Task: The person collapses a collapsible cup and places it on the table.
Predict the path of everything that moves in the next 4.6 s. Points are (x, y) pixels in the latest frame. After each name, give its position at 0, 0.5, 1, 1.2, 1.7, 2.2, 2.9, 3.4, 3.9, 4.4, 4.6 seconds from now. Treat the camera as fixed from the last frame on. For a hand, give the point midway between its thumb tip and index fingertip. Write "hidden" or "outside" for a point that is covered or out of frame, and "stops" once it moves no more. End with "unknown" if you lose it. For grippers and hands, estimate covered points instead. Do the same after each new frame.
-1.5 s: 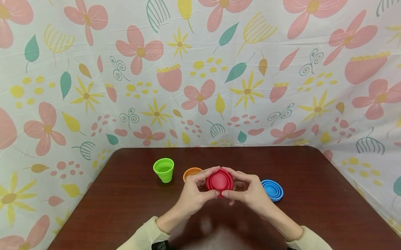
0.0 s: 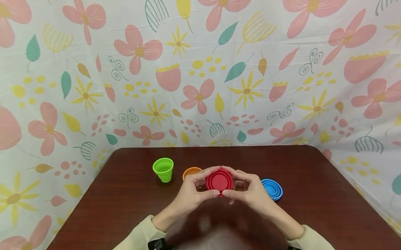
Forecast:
red collapsible cup: (219, 182) (220, 182) (221, 183) (222, 183) (223, 183) (223, 182) (222, 182) (224, 181) (225, 181) (229, 183) (231, 185)
right hand: (229, 179) (230, 178) (232, 179) (233, 180) (235, 179) (236, 178) (236, 180) (236, 181) (236, 181) (237, 183) (238, 185)

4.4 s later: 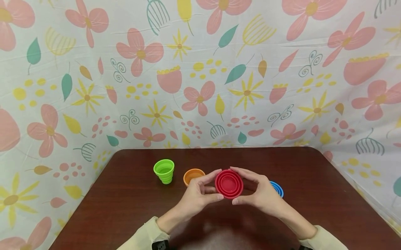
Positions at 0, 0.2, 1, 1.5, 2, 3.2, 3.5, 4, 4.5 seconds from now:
red collapsible cup: (229, 184) (232, 186) (238, 178) (238, 175) (238, 174) (234, 174) stops
right hand: (238, 184) (239, 186) (245, 178) (246, 174) (246, 172) (241, 174) stops

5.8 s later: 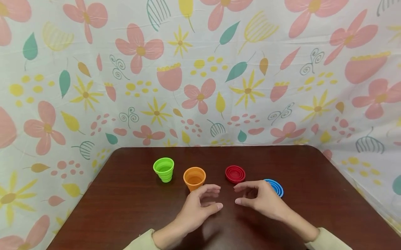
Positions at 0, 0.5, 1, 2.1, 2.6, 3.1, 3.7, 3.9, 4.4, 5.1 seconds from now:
orange collapsible cup: (194, 178) (194, 178) (194, 178) (194, 178) (194, 180) (195, 179) (197, 180) (197, 180) (201, 181) (211, 184)
left hand: (229, 197) (220, 199) (208, 189) (197, 178) (198, 177) (199, 177) (199, 176) (199, 177) (203, 178) (212, 180)
right hand: (241, 196) (237, 198) (229, 192) (211, 178) (208, 176) (207, 176) (208, 176) (208, 176) (212, 177) (223, 180)

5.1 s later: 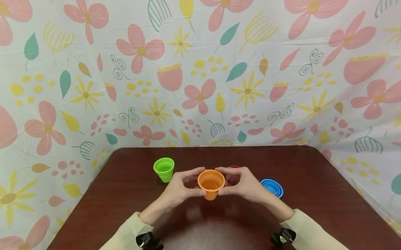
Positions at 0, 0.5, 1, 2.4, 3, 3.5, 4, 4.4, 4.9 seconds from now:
orange collapsible cup: (211, 183) (213, 185) (214, 187) (213, 185) (212, 183) (213, 185) (215, 186) (216, 188) (217, 191)

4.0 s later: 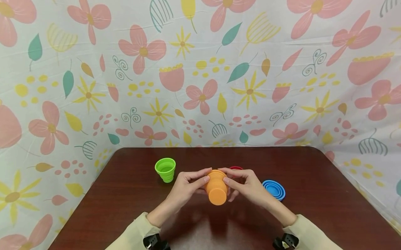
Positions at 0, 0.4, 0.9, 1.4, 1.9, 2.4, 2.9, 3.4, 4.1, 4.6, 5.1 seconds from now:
orange collapsible cup: (216, 187) (217, 189) (219, 192) (218, 189) (217, 186) (217, 182) (214, 181) (216, 179) stops

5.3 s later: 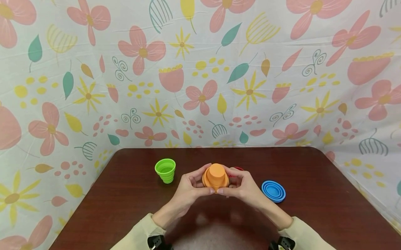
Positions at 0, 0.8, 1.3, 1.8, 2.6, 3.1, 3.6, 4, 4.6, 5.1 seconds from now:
orange collapsible cup: (216, 178) (216, 178) (217, 178) (216, 179) (216, 180) (216, 181) (217, 183) (217, 183) stops

